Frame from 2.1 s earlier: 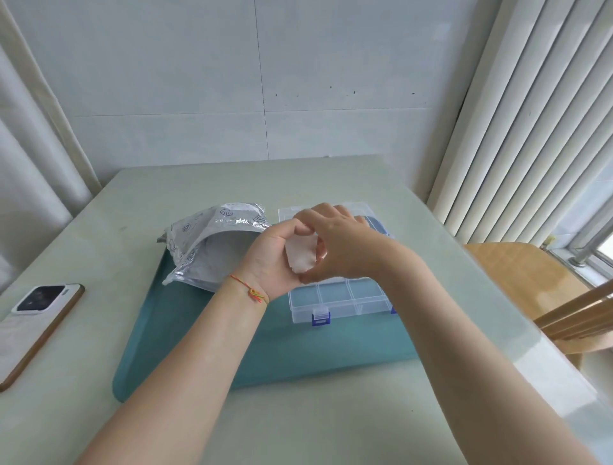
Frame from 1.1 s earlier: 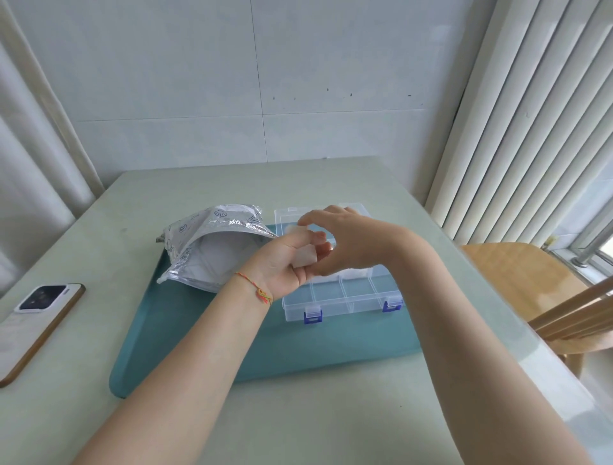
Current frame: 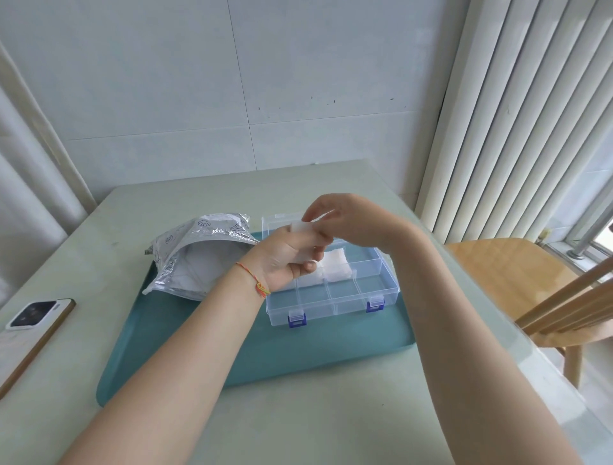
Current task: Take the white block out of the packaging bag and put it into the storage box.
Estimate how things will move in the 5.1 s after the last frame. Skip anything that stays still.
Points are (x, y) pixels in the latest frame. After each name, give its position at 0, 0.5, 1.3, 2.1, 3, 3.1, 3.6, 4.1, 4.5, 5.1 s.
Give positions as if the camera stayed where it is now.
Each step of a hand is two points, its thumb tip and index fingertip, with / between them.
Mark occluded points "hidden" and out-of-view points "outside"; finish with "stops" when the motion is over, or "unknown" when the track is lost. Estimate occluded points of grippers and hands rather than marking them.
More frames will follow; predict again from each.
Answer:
white square block: (304, 240) (332, 235) (333, 257) (337, 267) stops
white square block: hidden hidden hidden hidden hidden hidden (228, 282) (252, 289) (272, 258) (260, 271)
left hand: (334, 243)/(331, 230) (305, 243)/(314, 230) (310, 246)/(319, 244) (259, 259)/(257, 280) (168, 286)/(184, 272) (167, 285)/(182, 273) (221, 274)/(227, 283) (250, 267)/(255, 273) (271, 236)/(297, 240) (279, 250)/(280, 244)
right hand: (320, 224)/(306, 222) (351, 221)/(342, 224) (341, 249)/(342, 240) (278, 250)/(279, 257) (198, 274)/(207, 279) (203, 275)/(204, 282) (233, 288)/(245, 279) (258, 274)/(253, 267) (267, 243)/(280, 227) (259, 295)/(259, 257)

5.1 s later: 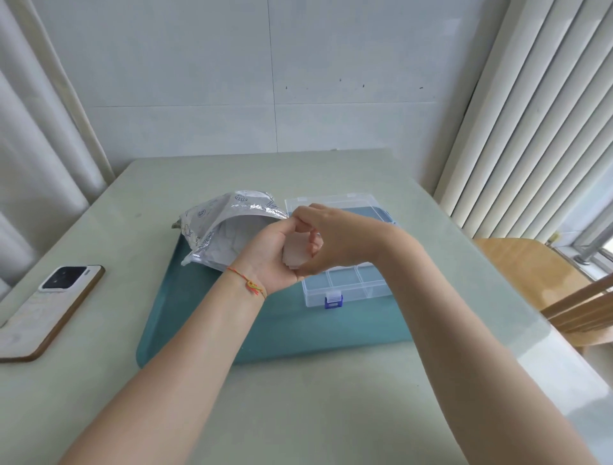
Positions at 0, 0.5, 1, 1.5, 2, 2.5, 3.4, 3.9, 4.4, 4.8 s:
white square block: (297, 249) (301, 249) (304, 243) (339, 223) (354, 219) (364, 242) (365, 247) stops
left hand: (318, 229)/(319, 224) (324, 232)/(325, 221) (336, 234)/(332, 226) (371, 231)/(368, 218) (382, 237)/(387, 220) (344, 232)/(350, 220) (329, 219)/(331, 231) (200, 244)/(218, 237) (204, 237)/(220, 226) (202, 239)/(212, 229)
right hand: (297, 272)/(296, 236) (302, 269)/(290, 226) (314, 240)/(301, 207) (347, 205)/(327, 198) (368, 207)/(364, 209) (375, 230)/(372, 225) (354, 204)/(353, 212) (254, 249)/(256, 250) (239, 243)/(247, 225) (254, 243)/(258, 246)

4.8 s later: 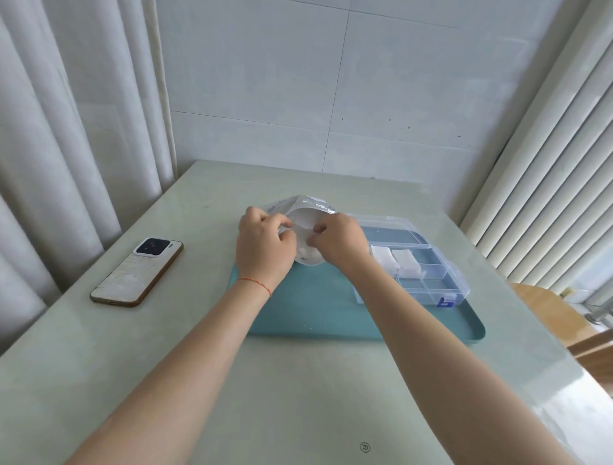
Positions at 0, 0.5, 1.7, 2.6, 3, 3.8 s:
white square block: (306, 240) (351, 247) (346, 268) (337, 266) (344, 261) (327, 276)
left hand: (282, 230)/(290, 225) (340, 244)/(339, 250) (335, 263)/(346, 260) (347, 260)/(361, 266) (345, 252)/(357, 256) (340, 263)/(343, 262)
right hand: (318, 242)/(322, 245) (358, 250)/(363, 253) (339, 284)/(345, 254) (339, 250)/(351, 255) (345, 247)/(357, 259) (322, 296)/(332, 249)

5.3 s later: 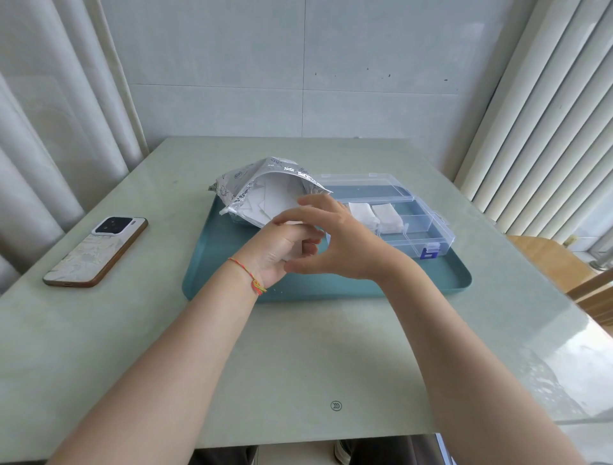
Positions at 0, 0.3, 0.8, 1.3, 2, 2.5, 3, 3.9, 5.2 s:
white square block: (295, 249) (293, 244) (294, 246) (296, 230) (395, 190) (391, 219) stops
left hand: (321, 238)/(327, 223) (318, 232)/(326, 218) (318, 225)/(322, 220) (322, 228)/(329, 217) (361, 196)/(369, 183) (370, 205)/(381, 209) (347, 191)/(348, 206) (228, 206)/(243, 195) (303, 218)/(319, 222)
right hand: (286, 266)/(277, 221) (282, 271)/(285, 204) (287, 264)/(290, 215) (300, 221)/(304, 196) (397, 182)/(405, 176) (391, 204)/(391, 201) (370, 182)/(375, 193) (266, 199)/(275, 199) (317, 206)/(328, 215)

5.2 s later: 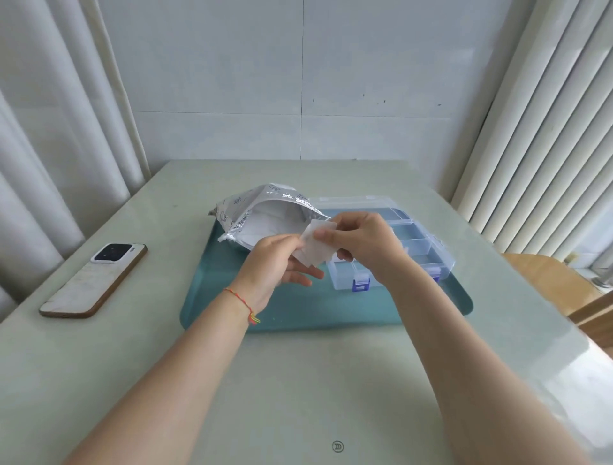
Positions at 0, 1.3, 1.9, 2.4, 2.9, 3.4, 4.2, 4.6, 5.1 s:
white square block: (315, 244) (304, 229) (303, 235) (290, 242) (304, 254) (302, 254) (299, 244) (289, 262) (287, 263)
left hand: (302, 245)/(318, 249) (292, 232)/(307, 233) (288, 233)/(311, 234) (282, 249)/(295, 249) (303, 252)/(316, 260) (309, 259)/(316, 259) (308, 249)/(319, 248) (306, 246)/(315, 239) (311, 253)/(309, 246)
right hand: (315, 233)/(327, 242) (319, 217)/(327, 231) (317, 224)/(321, 230) (344, 234)/(323, 228) (330, 246)/(311, 228) (321, 243)/(305, 219) (287, 277)/(293, 210) (278, 281)/(278, 216) (276, 288)/(277, 235)

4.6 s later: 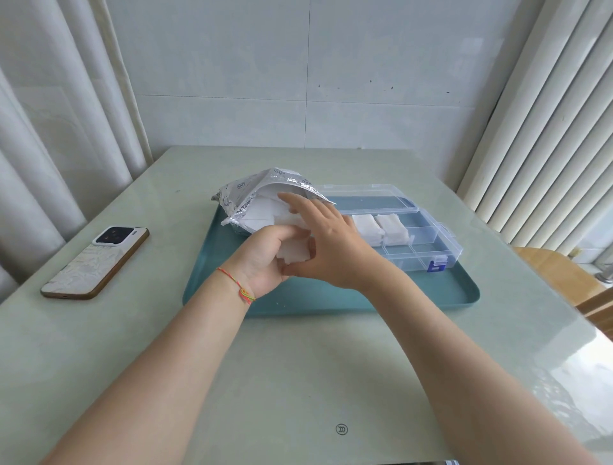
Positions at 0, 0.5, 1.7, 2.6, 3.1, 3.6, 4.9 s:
white square block: (294, 245) (292, 246) (346, 198) (396, 221) (392, 229) stops
left hand: (312, 230)/(321, 223) (317, 238)/(315, 230) (375, 218)/(373, 208) (376, 212)/(389, 218) (356, 199)/(354, 210) (239, 214)/(249, 196) (242, 209)/(256, 188)
right hand: (282, 266)/(283, 200) (281, 273)/(282, 219) (354, 197)/(352, 200) (396, 212)/(400, 208) (376, 196)/(379, 204) (283, 220)/(285, 206) (264, 196)/(269, 210)

